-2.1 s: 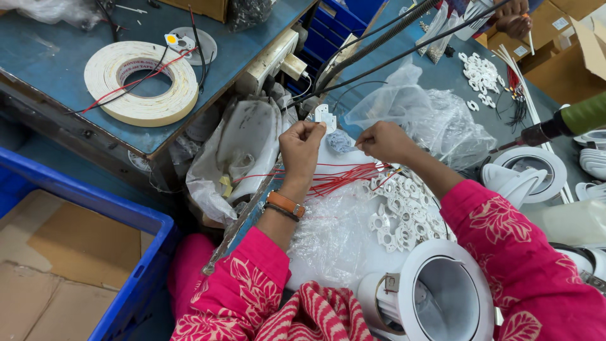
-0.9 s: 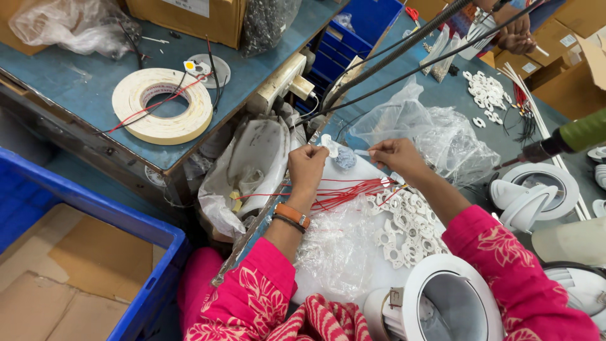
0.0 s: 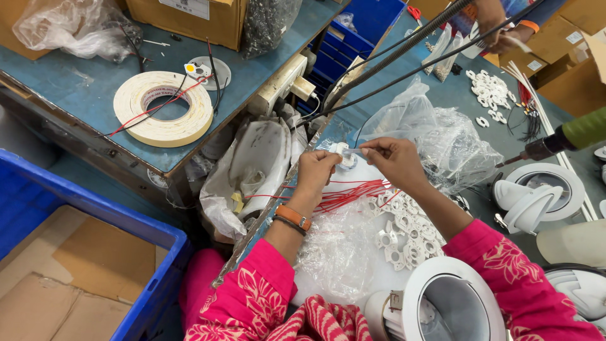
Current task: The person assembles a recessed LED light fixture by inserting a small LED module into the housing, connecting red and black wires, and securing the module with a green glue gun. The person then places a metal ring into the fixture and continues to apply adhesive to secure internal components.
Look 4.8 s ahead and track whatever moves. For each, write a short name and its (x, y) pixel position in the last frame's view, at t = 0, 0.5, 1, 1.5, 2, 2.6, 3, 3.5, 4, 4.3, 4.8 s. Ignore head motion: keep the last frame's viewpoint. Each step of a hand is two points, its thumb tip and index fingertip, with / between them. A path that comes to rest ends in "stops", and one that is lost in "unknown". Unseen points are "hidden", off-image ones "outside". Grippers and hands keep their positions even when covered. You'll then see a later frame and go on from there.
white LED module with red and black wires: (343, 155) (347, 157) (346, 156) (340, 152) (345, 141) outside outside (429, 299) (440, 317) (437, 323) hidden
left hand: (340, 158)/(339, 165) (340, 158)/(334, 165) (342, 158)/(337, 167) (339, 155)/(338, 158) (339, 150)/(339, 148) outside outside (422, 304)/(414, 302) (426, 322)/(433, 315) (408, 324)/(414, 317) outside/(372, 338)
right hand: (365, 152)/(362, 147) (366, 161)/(362, 155) (376, 162)/(368, 153) (374, 154)/(368, 151) (367, 177)/(359, 165) outside outside (447, 313)/(434, 291) (452, 328)/(439, 313) outside/(446, 326) (435, 337)/(425, 323)

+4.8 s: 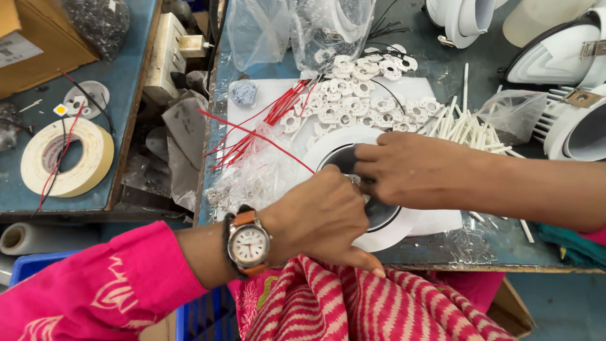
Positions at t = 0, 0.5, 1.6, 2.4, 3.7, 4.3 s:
left hand: (377, 275)/(324, 227) (382, 285)/(326, 234) (373, 270)/(352, 207) (378, 257)/(349, 207) (367, 255)/(349, 206) (364, 250)/(350, 208)
right hand: (388, 193)/(378, 186) (383, 199)/(391, 193) (464, 171)/(422, 159) (516, 196)/(516, 196) (429, 138)/(431, 135) (427, 137)/(436, 137)

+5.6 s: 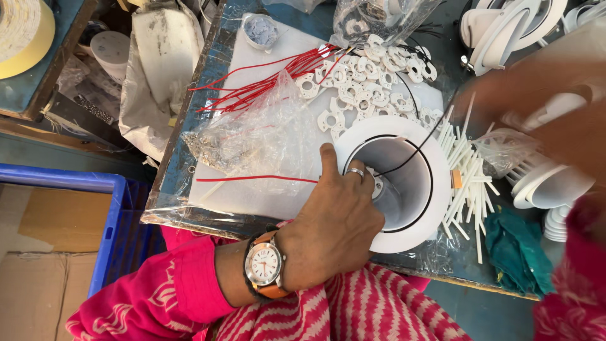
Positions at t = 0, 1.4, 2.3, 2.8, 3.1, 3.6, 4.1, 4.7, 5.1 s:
white LED module with red and black wires: (373, 185) (373, 185) (368, 186) (368, 185) (363, 185) (356, 185) hidden hidden hidden
green electric screwdriver: hidden (545, 170) (536, 179) (540, 186) (589, 145) (561, 180) outside outside outside
left hand: (358, 233)/(352, 221) (361, 246)/(343, 223) (369, 264)/(340, 229) (374, 264)/(343, 219) (361, 256)/(345, 207) (353, 248)/(342, 205) (486, 271)/(491, 190) (476, 230)/(448, 219) (479, 227)/(456, 215)
right hand: (443, 149)/(432, 142) outside/(540, 164) outside/(499, 163) (583, 263)/(490, 151) outside/(578, 119) outside/(580, 171) outside unknown

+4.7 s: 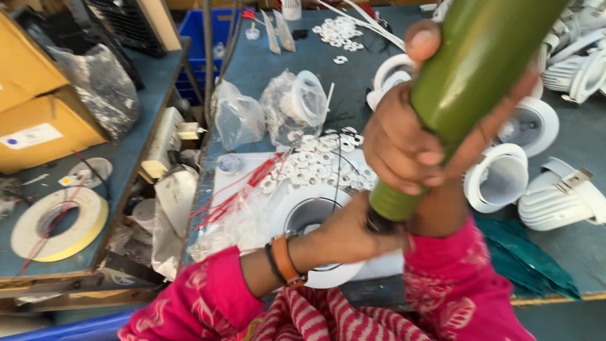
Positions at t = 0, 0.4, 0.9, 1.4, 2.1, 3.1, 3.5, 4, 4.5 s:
green electric screwdriver: (464, 85) (465, 60) (443, 107) (407, 168) (414, 197) (413, 192) (420, 196) (412, 158) (490, 114)
clear plastic bag of screws: (232, 225) (232, 225) (232, 225) (232, 225) (232, 225) (232, 225) (232, 225) (232, 225) (255, 217)
left hand: (401, 236)/(382, 237) (391, 232)/(379, 230) (390, 248)/(374, 244) (349, 315)/(311, 267) (351, 313)/(313, 281) (323, 233)/(314, 233) (322, 240)/(316, 225) (320, 237)/(316, 220) (319, 193)/(312, 190)
right hand: (535, 69)/(427, 49) (521, 64)/(429, 29) (518, 106)/(401, 87) (491, 194)/(394, 158) (470, 247)/(378, 199) (432, 231)/(384, 164) (433, 243)/(391, 170) (460, 183)/(395, 132) (561, 70)/(477, 69)

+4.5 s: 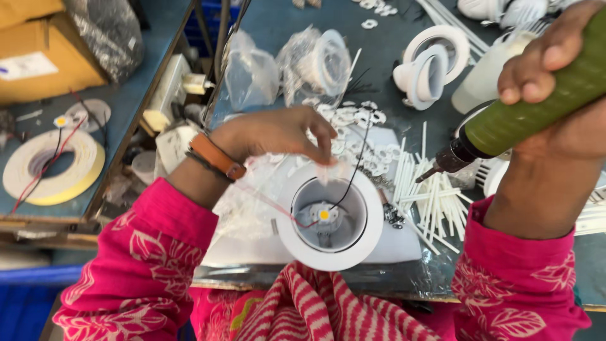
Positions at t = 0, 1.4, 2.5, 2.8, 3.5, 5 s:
green electric screwdriver: (544, 104) (518, 127) (478, 140) (477, 142) (467, 134) (497, 126)
clear plastic bag of screws: (260, 185) (247, 190) (239, 192) stops
left hand: (332, 169)/(324, 163) (277, 144)/(274, 139) (327, 218)/(325, 219) (331, 221)/(327, 213) (342, 291)/(330, 220) (339, 228)/(335, 226)
right hand: outside/(541, 48) (558, 140)/(520, 95) (527, 150)/(475, 133) (527, 151)/(470, 137) (515, 130)/(454, 128) (549, 137)/(500, 89)

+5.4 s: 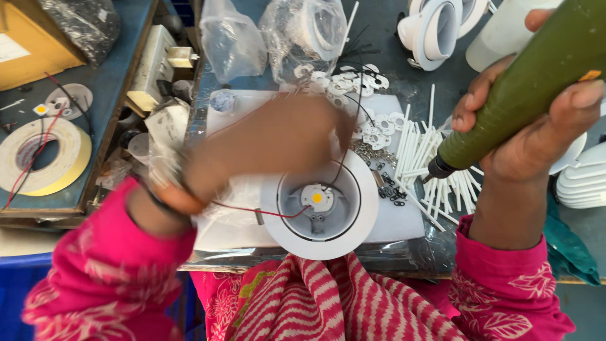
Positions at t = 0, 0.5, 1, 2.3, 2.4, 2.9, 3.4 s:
green electric screwdriver: (526, 95) (505, 116) (470, 105) (488, 109) (486, 110) (479, 89) (474, 20)
left hand: (332, 148)/(333, 145) (355, 125)/(361, 124) (328, 283)/(302, 218) (337, 274)/(312, 210) (336, 273)/(314, 208) (339, 273)/(307, 214) (332, 268)/(316, 212)
right hand: (588, 99)/(521, 45) (563, 108)/(515, 55) (526, 96)/(465, 83) (549, 114)/(471, 115) (549, 117)/(470, 116) (529, 70)/(466, 84) outside

